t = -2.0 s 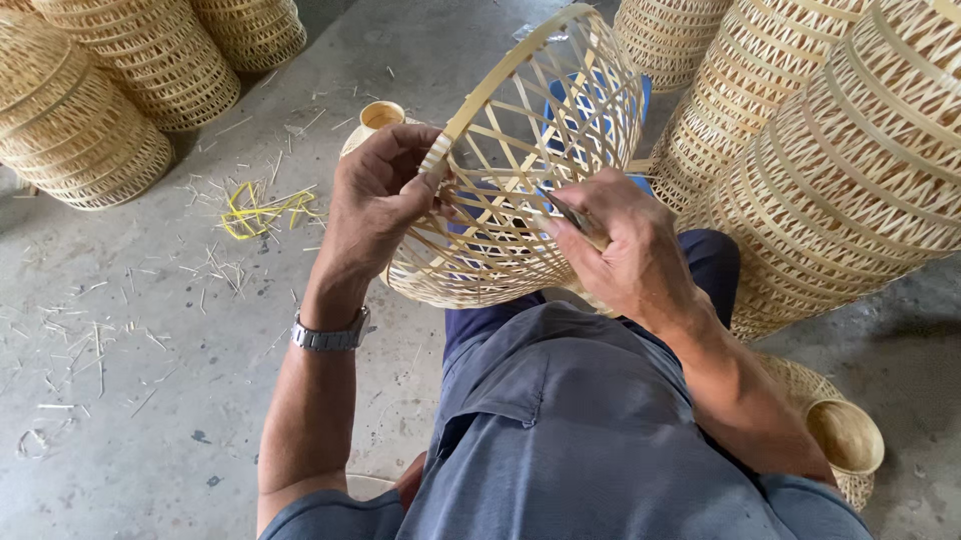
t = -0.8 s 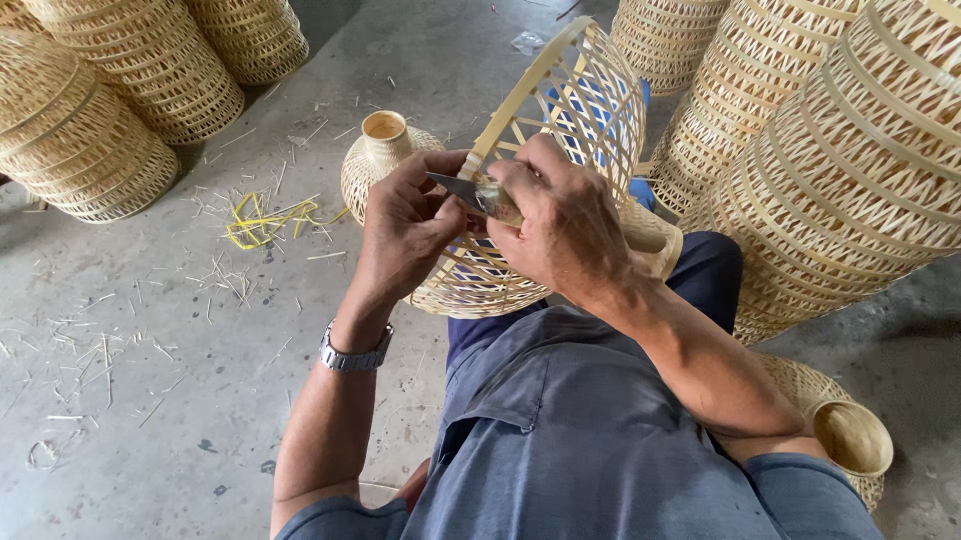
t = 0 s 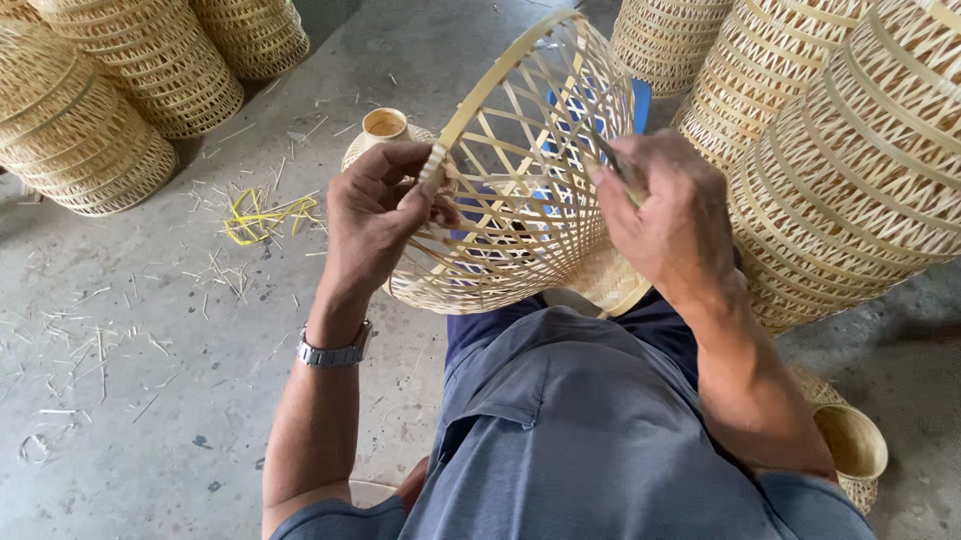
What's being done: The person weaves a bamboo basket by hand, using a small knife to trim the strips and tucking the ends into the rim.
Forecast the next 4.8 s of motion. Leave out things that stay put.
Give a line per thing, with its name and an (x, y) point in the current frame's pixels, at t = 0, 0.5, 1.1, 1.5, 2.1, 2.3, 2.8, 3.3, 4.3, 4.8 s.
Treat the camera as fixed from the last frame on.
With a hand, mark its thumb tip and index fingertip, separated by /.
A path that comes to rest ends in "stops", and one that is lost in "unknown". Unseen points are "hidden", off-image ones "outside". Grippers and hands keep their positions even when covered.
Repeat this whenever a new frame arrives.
open-weave bamboo basket: (529, 180) (530, 162) (562, 159) (565, 165) (562, 166) (560, 161) (557, 159) (572, 146) (571, 138) (579, 137)
small knife with wooden handle: (634, 183) (699, 237) (716, 235) (720, 242) (716, 240) (721, 229) (723, 224) (737, 231) stops
left hand: (432, 179)/(438, 150) (417, 171)/(413, 145) (429, 162)/(425, 150) (427, 169)/(428, 153) (426, 165)/(425, 147) (419, 154)/(417, 137) (419, 156)/(415, 130) (418, 161)/(422, 132) (423, 174)/(422, 141) (409, 161)/(421, 127)
right hand: (593, 168)/(608, 159) (651, 227)/(680, 222) (670, 223)/(680, 199) (674, 228)/(681, 209) (671, 226)/(678, 221) (675, 214)/(680, 191) (677, 208)/(681, 193) (693, 211)/(702, 208) (695, 216)/(699, 219) (690, 211)/(699, 194)

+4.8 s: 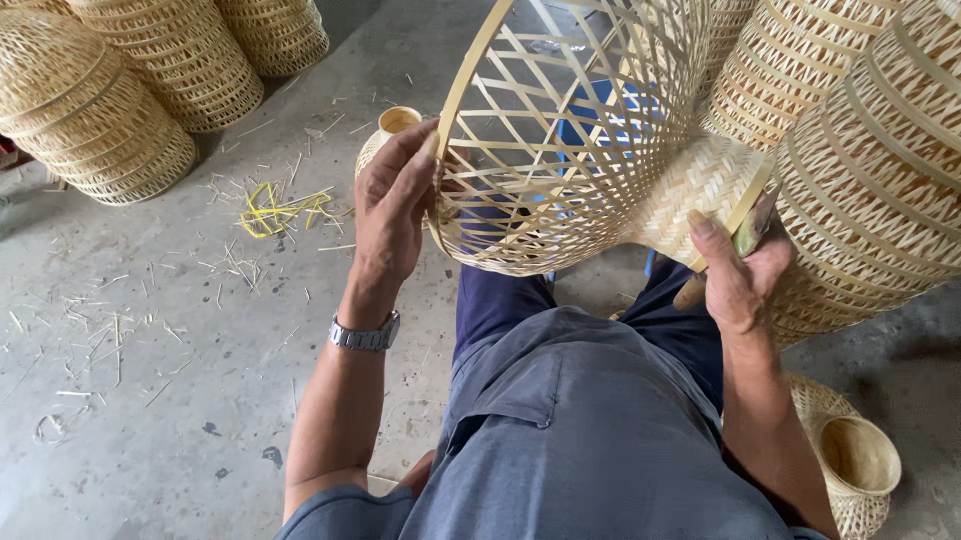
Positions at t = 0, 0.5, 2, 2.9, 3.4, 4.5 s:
open-weave bamboo basket: (593, 143) (588, 151) (577, 157) (573, 158) (574, 160) (575, 166)
small knife with wooden handle: (743, 243) (737, 247) (724, 254) (714, 258) (715, 256) (728, 253)
left hand: (424, 159)/(437, 126) (448, 142)/(451, 121) (434, 166)/(444, 151) (423, 161)/(438, 159) (424, 169)/(435, 162) (456, 156)/(464, 126)
right hand: (700, 221)/(710, 204) (694, 229)/(710, 202) (677, 234)/(697, 222) (668, 245)/(681, 231) (667, 246)/(682, 236) (682, 233)/(691, 227)

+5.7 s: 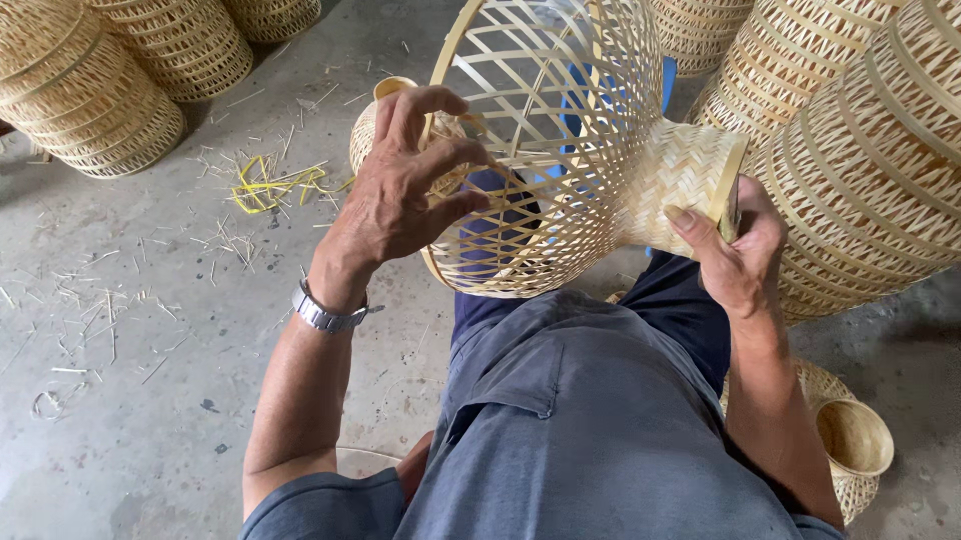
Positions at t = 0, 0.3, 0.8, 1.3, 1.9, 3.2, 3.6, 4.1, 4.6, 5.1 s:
open-weave bamboo basket: (571, 150) (571, 148) (565, 151) (579, 139) (572, 140) (574, 140) (570, 144) (572, 144) (576, 143) (579, 129)
left hand: (489, 210)/(484, 166) (491, 209)/(480, 166) (510, 209)/(492, 176) (456, 164)/(419, 102) (518, 197)/(493, 163) (452, 161)/(394, 99) (512, 191)/(481, 166) (503, 196)/(482, 177) (433, 160)/(431, 131) (427, 177)/(432, 124)
right hand: (679, 212)/(697, 207) (678, 213)/(694, 203) (667, 214)/(684, 206) (693, 191)/(713, 193) (682, 192)/(697, 187) (691, 191)/(697, 185) (684, 196)/(693, 191) (684, 192)/(694, 186) (702, 190)/(709, 167) (708, 194)/(728, 157)

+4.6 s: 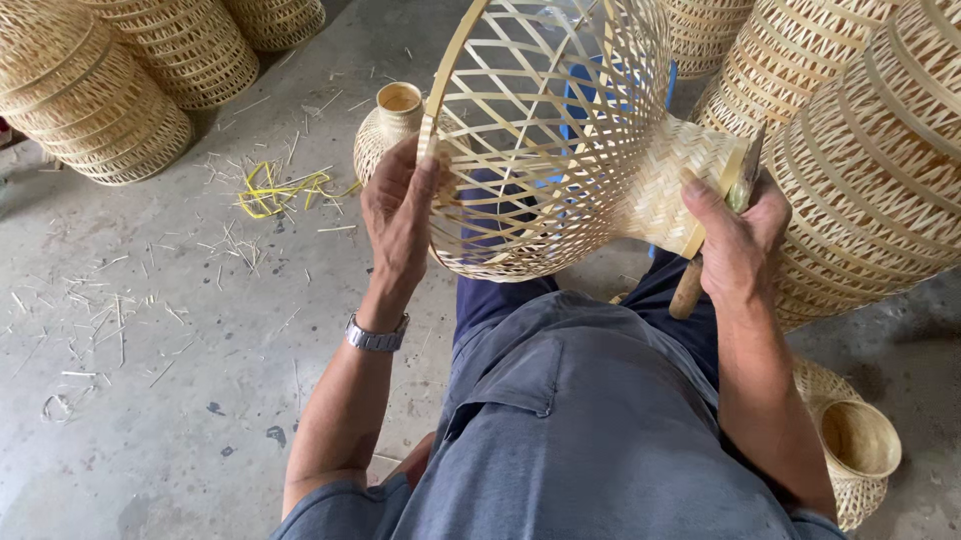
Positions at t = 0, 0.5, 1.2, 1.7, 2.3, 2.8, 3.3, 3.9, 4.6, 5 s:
open-weave bamboo basket: (571, 145) (573, 131) stops
small knife with wooden handle: (733, 207) (738, 210) (734, 212) (736, 214) (737, 216) (729, 221) stops
left hand: (432, 164)/(430, 137) (427, 180)/(430, 129) (416, 168)/(410, 149) (432, 177)/(412, 135) (429, 179)/(417, 133) (410, 169)/(405, 146) (418, 168)/(407, 138) (416, 168)/(407, 140) (419, 162)/(413, 127) (426, 156)/(422, 136)
right hand: (694, 189)/(701, 167) (700, 192)/(719, 157) (693, 193)/(704, 178) (694, 195)/(698, 179) (693, 192)/(701, 177) (686, 201)/(693, 183) (690, 202)/(697, 185) (691, 202)/(696, 195) (697, 199)/(701, 197) (694, 204)/(700, 218)

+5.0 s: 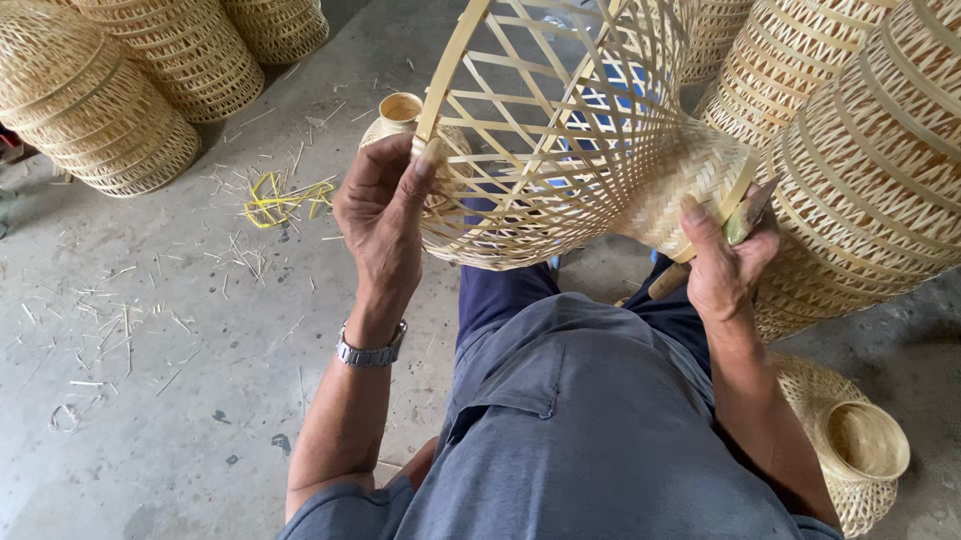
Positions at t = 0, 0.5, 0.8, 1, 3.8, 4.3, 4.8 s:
open-weave bamboo basket: (571, 135) (568, 142) (573, 141) (571, 143) (591, 19) (573, 23) (599, 71)
left hand: (426, 164)/(421, 144) (451, 174)/(440, 138) (412, 157)/(434, 129) (437, 144)/(435, 123) (501, 121)/(503, 92) (484, 128)/(483, 104) (454, 126)/(467, 102)

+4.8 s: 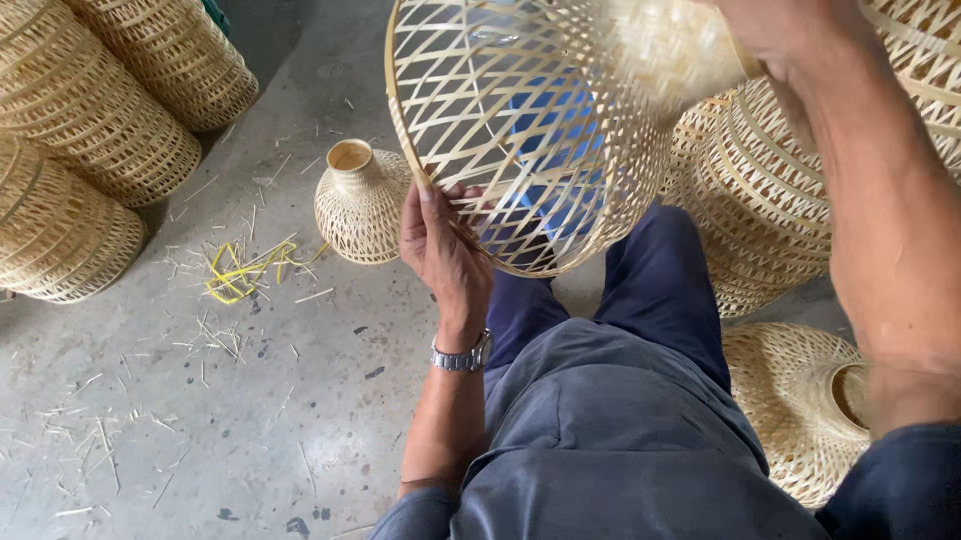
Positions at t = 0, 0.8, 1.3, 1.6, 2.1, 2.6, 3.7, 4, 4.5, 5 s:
open-weave bamboo basket: (553, 112) (571, 215) (574, 214) (571, 216) stops
small knife with wooden handle: hidden (778, 258) (655, 276) (611, 252) (592, 271) (561, 252) (574, 245) (580, 249) (570, 240) (564, 243)
left hand: (425, 195)/(432, 168) (428, 199)/(455, 178) (464, 203)/(487, 176) (462, 206)/(495, 190) (463, 208)/(492, 195) stops
right hand: outside (736, 257)/(742, 263) (604, 268)/(592, 236) (562, 264)/(572, 235) (536, 277)/(523, 243) (514, 263)/(502, 229) (528, 252)/(532, 232) (526, 247)/(515, 232) (528, 244)/(526, 223) (520, 239)/(496, 226)

